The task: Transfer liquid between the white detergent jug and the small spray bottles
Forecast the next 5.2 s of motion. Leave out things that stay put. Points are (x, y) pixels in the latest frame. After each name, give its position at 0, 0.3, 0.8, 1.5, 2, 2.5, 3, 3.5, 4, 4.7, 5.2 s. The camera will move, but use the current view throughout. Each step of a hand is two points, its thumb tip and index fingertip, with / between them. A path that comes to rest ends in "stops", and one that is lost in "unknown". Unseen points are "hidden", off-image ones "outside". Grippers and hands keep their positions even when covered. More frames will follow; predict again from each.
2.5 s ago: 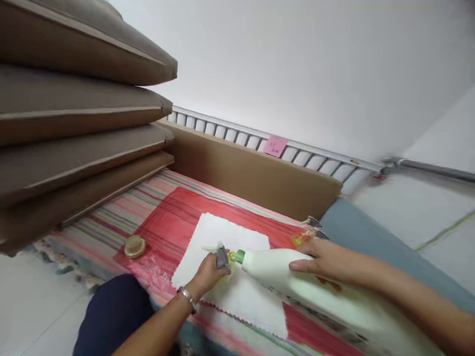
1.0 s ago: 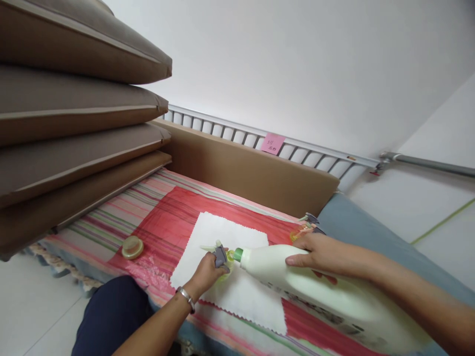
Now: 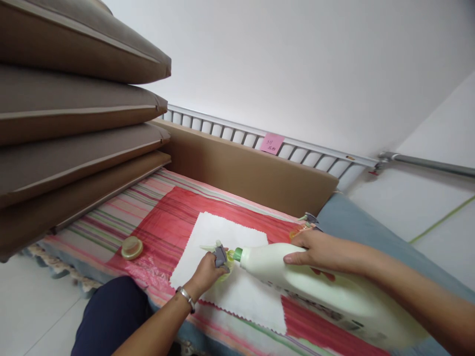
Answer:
white detergent jug: (330, 293) (328, 291) (328, 292) (308, 286) (278, 224) stops
yellow-green textured spray bottle: (226, 269) (226, 269) (225, 270) (223, 266) (220, 267) (222, 267) (217, 276) (219, 270) (221, 263) stops
grey trigger spray head with tube: (220, 256) (220, 256) (221, 257) (214, 252) (213, 252) (213, 249) (215, 248) (225, 242) (281, 233) (230, 238) (229, 237)
left hand: (225, 271)/(229, 252) (226, 271)/(229, 252) (226, 271)/(229, 252) (223, 266)/(224, 248) stops
right hand: (287, 258)/(302, 264) (285, 258)/(301, 263) (286, 259)/(301, 265) (308, 277)/(312, 284) (277, 233)/(278, 233) (279, 240)/(284, 239) (222, 252)/(223, 239) (228, 243)/(227, 243) (282, 235)/(280, 234) (230, 240)/(231, 242) (228, 241)/(232, 245)

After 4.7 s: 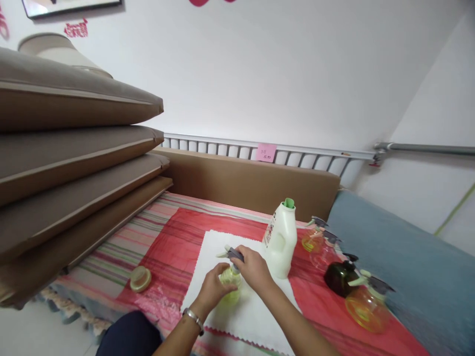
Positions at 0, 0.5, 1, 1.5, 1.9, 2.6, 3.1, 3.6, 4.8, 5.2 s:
yellow-green textured spray bottle: (231, 288) (231, 288) (232, 287) (231, 290) (230, 291) (230, 291) (229, 291) hidden (232, 285) (318, 310)
grey trigger spray head with tube: (235, 255) (234, 255) (233, 254) (233, 254) (232, 254) (232, 255) (232, 256) (233, 256) (241, 254) (333, 274)
left hand: (236, 287)/(231, 266) (236, 288)/(232, 266) (237, 286)/(232, 264) (239, 278)/(239, 266) (241, 277)/(240, 266) (242, 274)/(240, 265) (243, 279)/(242, 267) unknown
right hand: (236, 258)/(236, 259) (234, 259)/(238, 263) (231, 258)/(237, 260) (232, 259)/(238, 261) (232, 260)/(237, 262) (233, 260)/(238, 263) (233, 260)/(238, 263) (233, 261)/(237, 264) (240, 259)/(246, 260) (328, 280)/(336, 288)

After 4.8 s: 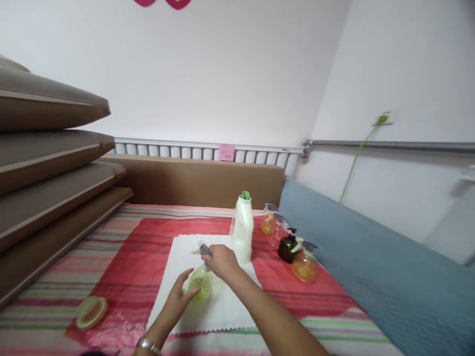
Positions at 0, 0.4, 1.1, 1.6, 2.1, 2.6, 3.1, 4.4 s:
white detergent jug: (242, 228) (242, 228) (242, 228) (242, 228) (242, 228) (242, 228) (242, 228) (224, 225)
yellow-green textured spray bottle: (200, 285) (270, 281) (323, 293) (318, 287) stops
grey trigger spray head with tube: (205, 251) (277, 248) (327, 264) stops
left hand: (197, 286)/(194, 269) (181, 307)/(180, 294) (181, 312)/(182, 300) (180, 313)/(182, 299) (173, 284)/(172, 265) (178, 240)/(170, 223) (173, 241)/(168, 222) (185, 275)/(191, 265)
right hand: (204, 257)/(210, 256) (275, 254)/(281, 258) (326, 267)/(323, 262) (303, 271)/(296, 256) (245, 327)/(248, 287) (230, 250)/(243, 233) (222, 242)/(235, 226) (218, 233)/(223, 230)

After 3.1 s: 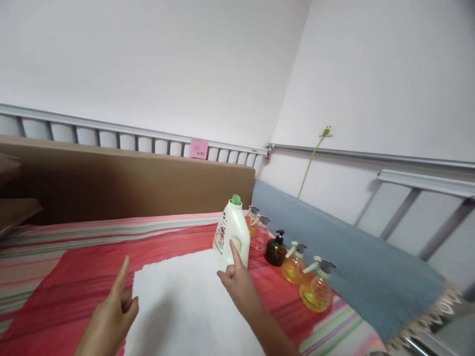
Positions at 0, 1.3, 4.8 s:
white detergent jug: (232, 234) (220, 243) (191, 293)
yellow-green textured spray bottle: (316, 291) (316, 291) outside
grey trigger spray head with tube: (324, 266) (324, 266) (214, 308)
left hand: (138, 295)/(124, 259) (166, 348)/(171, 321) outside/(209, 342)
right hand: (220, 272)/(231, 242) (218, 261)/(220, 253) outside/(203, 340)

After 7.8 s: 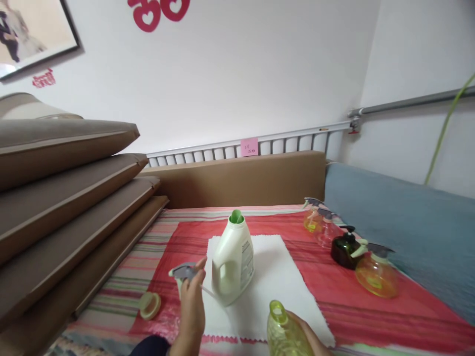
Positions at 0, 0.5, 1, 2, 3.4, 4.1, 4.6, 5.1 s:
white detergent jug: (233, 259) (234, 258) (236, 252) (254, 271) (255, 273) (251, 273) (248, 271) (240, 246)
yellow-green textured spray bottle: hidden hidden (348, 315) (315, 231) (305, 222) (298, 222) (298, 223) (330, 272)
grey trigger spray head with tube: (184, 273) (209, 268) (207, 243) (230, 251) (233, 254) (230, 256) (228, 255) (213, 243)
left hand: (200, 267)/(202, 259) (225, 264)/(219, 253) (226, 250)/(222, 237) (238, 264)/(241, 246) (241, 267)/(244, 248) (236, 268)/(240, 249) (236, 269)/(240, 249) (229, 248)/(223, 235)

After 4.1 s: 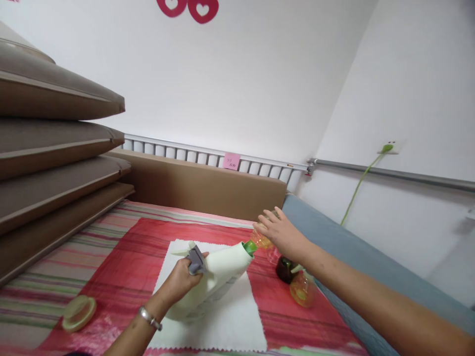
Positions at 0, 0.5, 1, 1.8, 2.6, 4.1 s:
white detergent jug: (214, 278) (212, 276) (210, 250) stops
yellow-green textured spray bottle: (263, 236) (263, 237) (277, 283) (211, 352) (207, 330) hidden
grey trigger spray head with tube: (196, 260) (194, 259) (181, 245) (143, 243) (184, 272) (159, 271)
left hand: (201, 273)/(207, 254) (200, 274)/(207, 254) (197, 252)/(193, 238) (164, 236)/(164, 226) (203, 278)/(205, 263) (184, 273)/(181, 287)
right hand: (275, 237)/(255, 227) (279, 237)/(257, 227) (271, 290)/(280, 268) outside/(214, 322) outside/(211, 306) unknown

